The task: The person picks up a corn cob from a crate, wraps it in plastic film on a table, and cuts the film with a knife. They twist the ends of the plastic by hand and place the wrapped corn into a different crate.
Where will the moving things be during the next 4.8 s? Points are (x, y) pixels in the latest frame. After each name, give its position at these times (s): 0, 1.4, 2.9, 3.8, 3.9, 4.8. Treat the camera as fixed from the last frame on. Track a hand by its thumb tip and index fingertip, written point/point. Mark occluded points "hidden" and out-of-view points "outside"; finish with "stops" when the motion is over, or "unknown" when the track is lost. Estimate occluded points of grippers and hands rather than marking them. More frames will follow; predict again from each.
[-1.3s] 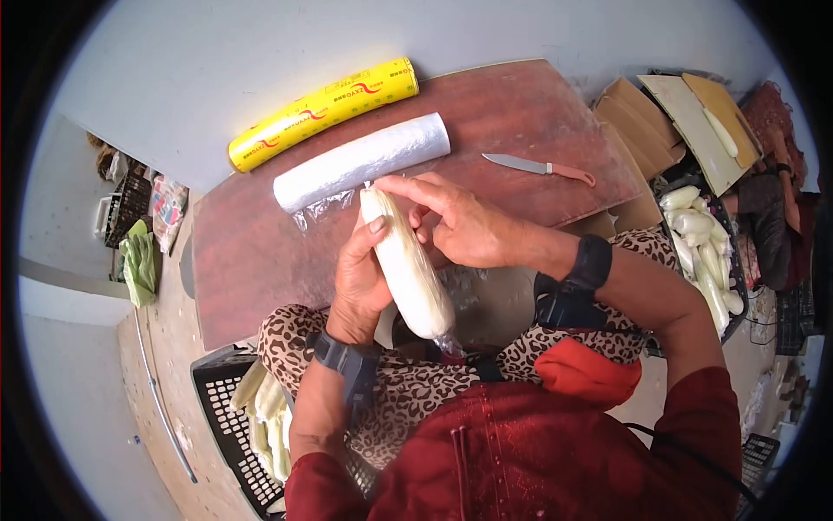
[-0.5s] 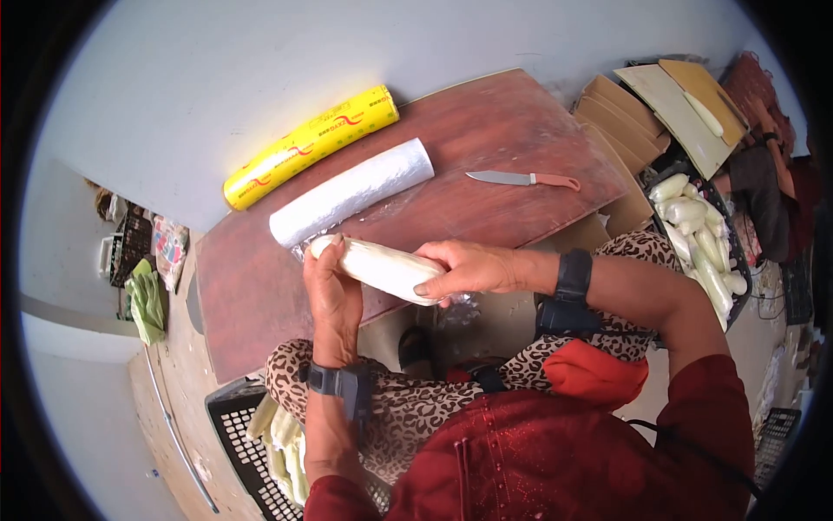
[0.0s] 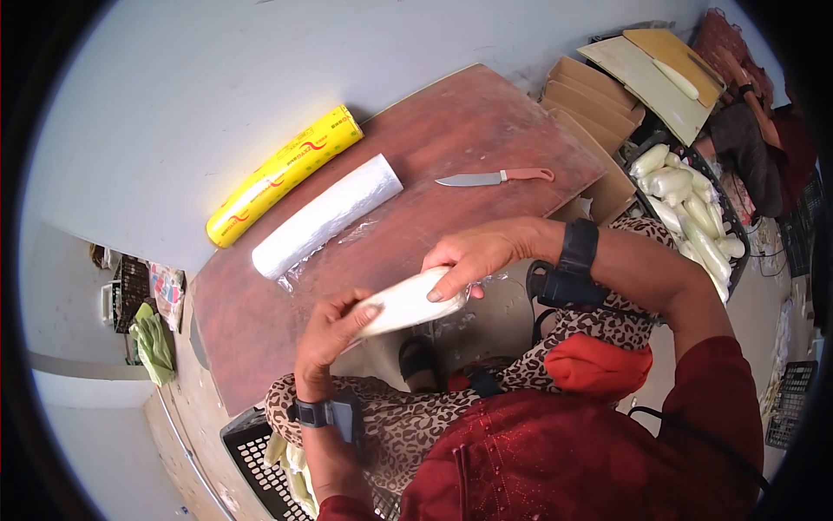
corn cob wrapped in plastic film: (406, 302) (415, 326) (418, 324) (419, 323) (414, 321) (411, 324)
left hand: (380, 310)/(379, 303) (416, 319)/(429, 278) (424, 319)/(427, 277) (436, 323)/(428, 271) (426, 316)/(420, 268) (419, 318)/(415, 270)
right hand: (432, 300)/(440, 298) (446, 241)/(447, 239) (442, 255)/(447, 262) (449, 255)/(450, 258) (450, 234)/(453, 236) (453, 206)/(456, 200)

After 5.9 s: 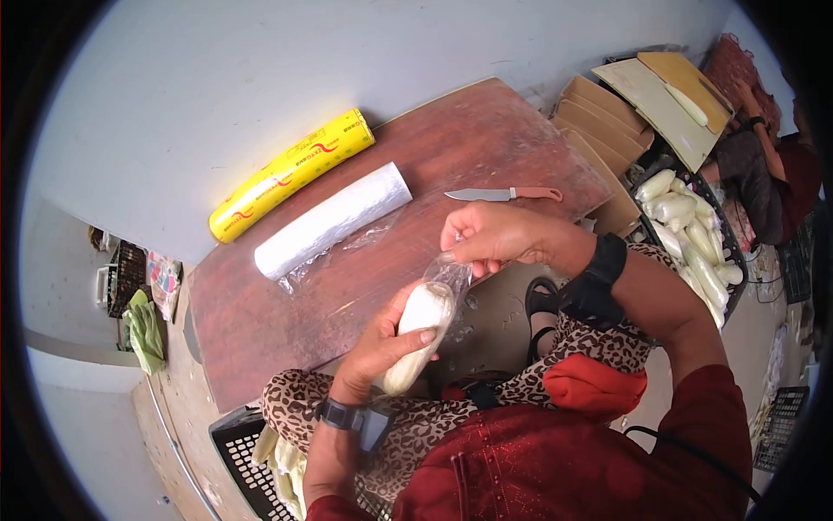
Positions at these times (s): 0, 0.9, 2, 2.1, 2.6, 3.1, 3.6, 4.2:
corn cob wrapped in plastic film: (419, 335) (413, 340) (405, 336) (403, 336) (411, 333) (417, 321) (420, 311) (416, 304)
left hand: (435, 332)/(426, 281) (416, 330)/(427, 292) (397, 320)/(424, 305) (396, 319)/(424, 304) (370, 293)/(427, 296) (404, 304)/(432, 282) (400, 298)/(413, 277) (428, 307)/(417, 273)
right hand: (443, 258)/(449, 251) (458, 277)/(427, 259) (458, 208)/(441, 188) (458, 224)/(433, 183) (433, 242)/(439, 245) (420, 228)/(425, 240) (425, 224)/(436, 233) (427, 229)/(434, 226)

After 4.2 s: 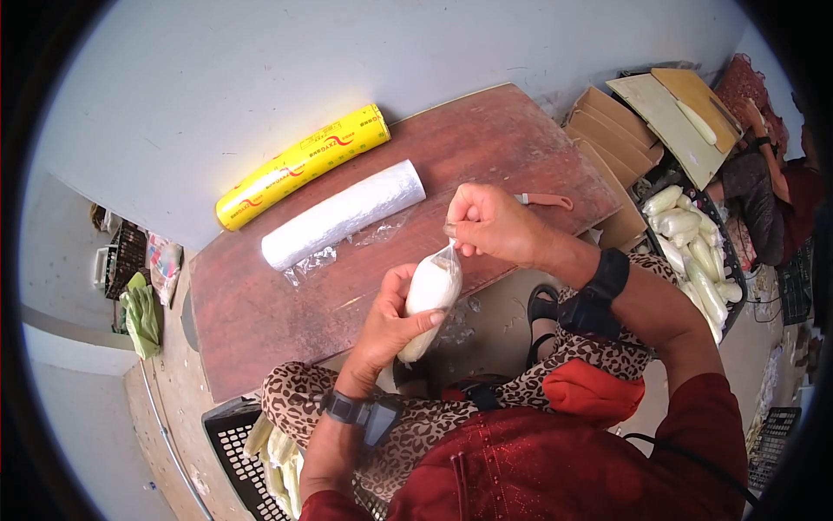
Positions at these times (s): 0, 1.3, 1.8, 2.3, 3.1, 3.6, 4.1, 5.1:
corn cob wrapped in plastic film: (428, 302) (465, 293) (439, 323) (438, 299) (429, 316) (421, 320) (416, 325) (429, 295)
left hand: (441, 306)/(430, 272) (432, 309)/(441, 277) (434, 336)/(440, 280) (405, 291)/(413, 263) (442, 328)/(441, 277) (399, 290)/(424, 264) (392, 286)/(430, 273) (453, 309)/(421, 273)
right hand: (444, 228)/(451, 226) (424, 245)/(430, 239) (419, 256)/(427, 243) (422, 223)/(430, 219) (422, 242)/(429, 236) (436, 235)/(425, 242) (440, 257)/(429, 253) (440, 265)/(450, 259)

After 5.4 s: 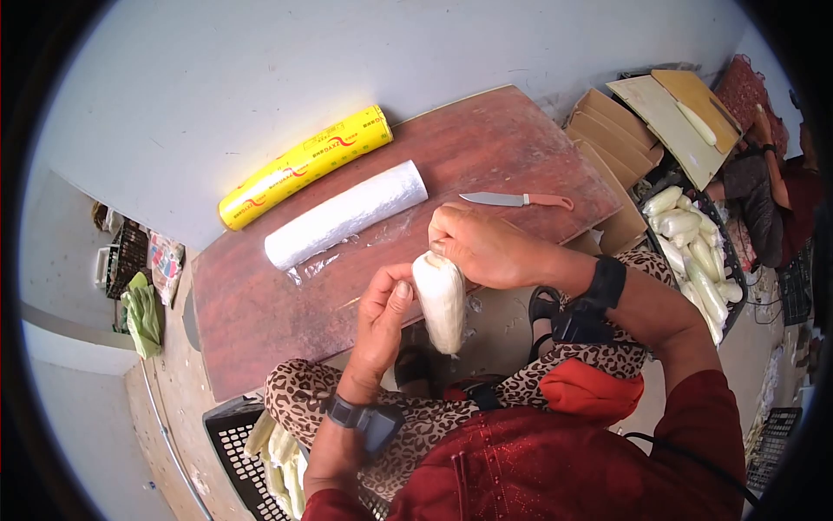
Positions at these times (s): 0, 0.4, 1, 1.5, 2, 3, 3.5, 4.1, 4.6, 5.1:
corn cob wrapped in plastic film: (440, 300) (430, 318) (433, 300) (437, 313) (442, 315) (442, 331) (436, 345) (447, 365) (446, 360) (448, 357)
left hand: (412, 286)/(418, 269) (394, 289)/(443, 267) (411, 277)/(424, 256) (439, 304)/(434, 267) (408, 277)/(429, 277) (437, 292)/(439, 276) (437, 293)/(444, 294) (436, 315)/(442, 322) (438, 307)/(443, 306) (440, 305)/(447, 308)
right hand: (436, 244)/(444, 243) (426, 248)/(435, 253) (442, 229)/(449, 232) (436, 241)/(444, 244) (443, 248)/(443, 250) (443, 266)/(446, 268) (440, 272)/(438, 270) (443, 295)/(438, 292) (445, 288)/(442, 284) (475, 211)/(475, 204)

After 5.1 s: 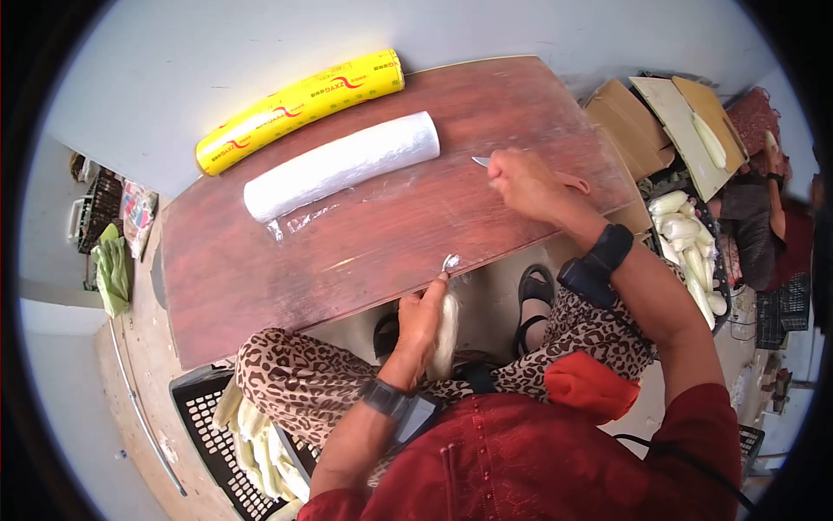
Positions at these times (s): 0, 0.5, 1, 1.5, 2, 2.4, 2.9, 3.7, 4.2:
knife with pink handle: (534, 171) (539, 179) (499, 243) (470, 273) (467, 272) (468, 272) (468, 275) (464, 272) (491, 283)
right hand: (494, 179)/(495, 171) (545, 185)/(551, 179) (510, 257)/(513, 244) (482, 286)/(475, 270) (478, 288)/(471, 270) (481, 293)/(478, 276) (483, 294)/(481, 283) (483, 292)/(480, 280) (513, 301)/(510, 291)

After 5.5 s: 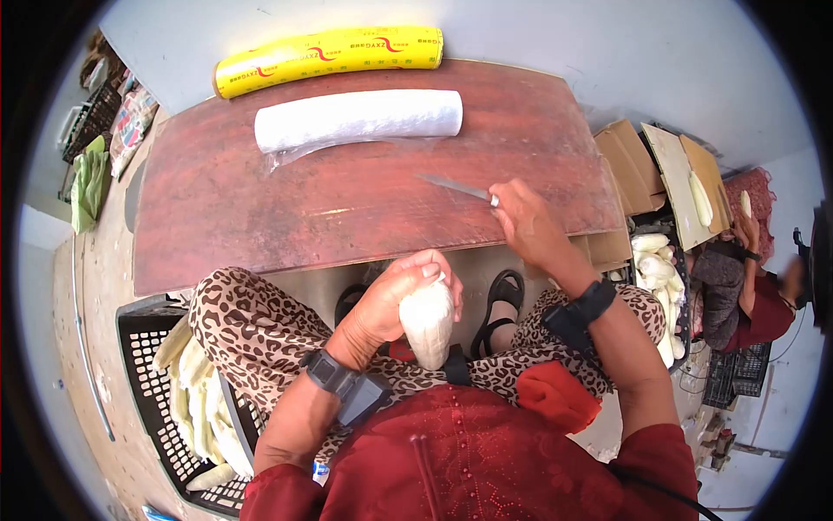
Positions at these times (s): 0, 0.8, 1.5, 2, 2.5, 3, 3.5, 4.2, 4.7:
corn cob wrapped in plastic film: (427, 320) (432, 314) (432, 310) (431, 314) (395, 256) (422, 253) (449, 265) (424, 226) (450, 227)
left hand: (432, 261)/(446, 283) (416, 238)/(458, 270) (416, 233)/(453, 246) (423, 248)/(447, 258) (320, 200)/(344, 208) (344, 186)/(369, 195) (431, 301)/(418, 249) (404, 238)/(402, 233) (398, 249)/(406, 239)
right hand: (500, 213)/(495, 197) (461, 272)/(446, 262) (454, 270)/(446, 255) (432, 274)/(433, 264) (438, 297)/(427, 264) (467, 275)/(458, 286) (474, 270)/(471, 279) (544, 189)/(542, 167) (546, 192)/(544, 176)

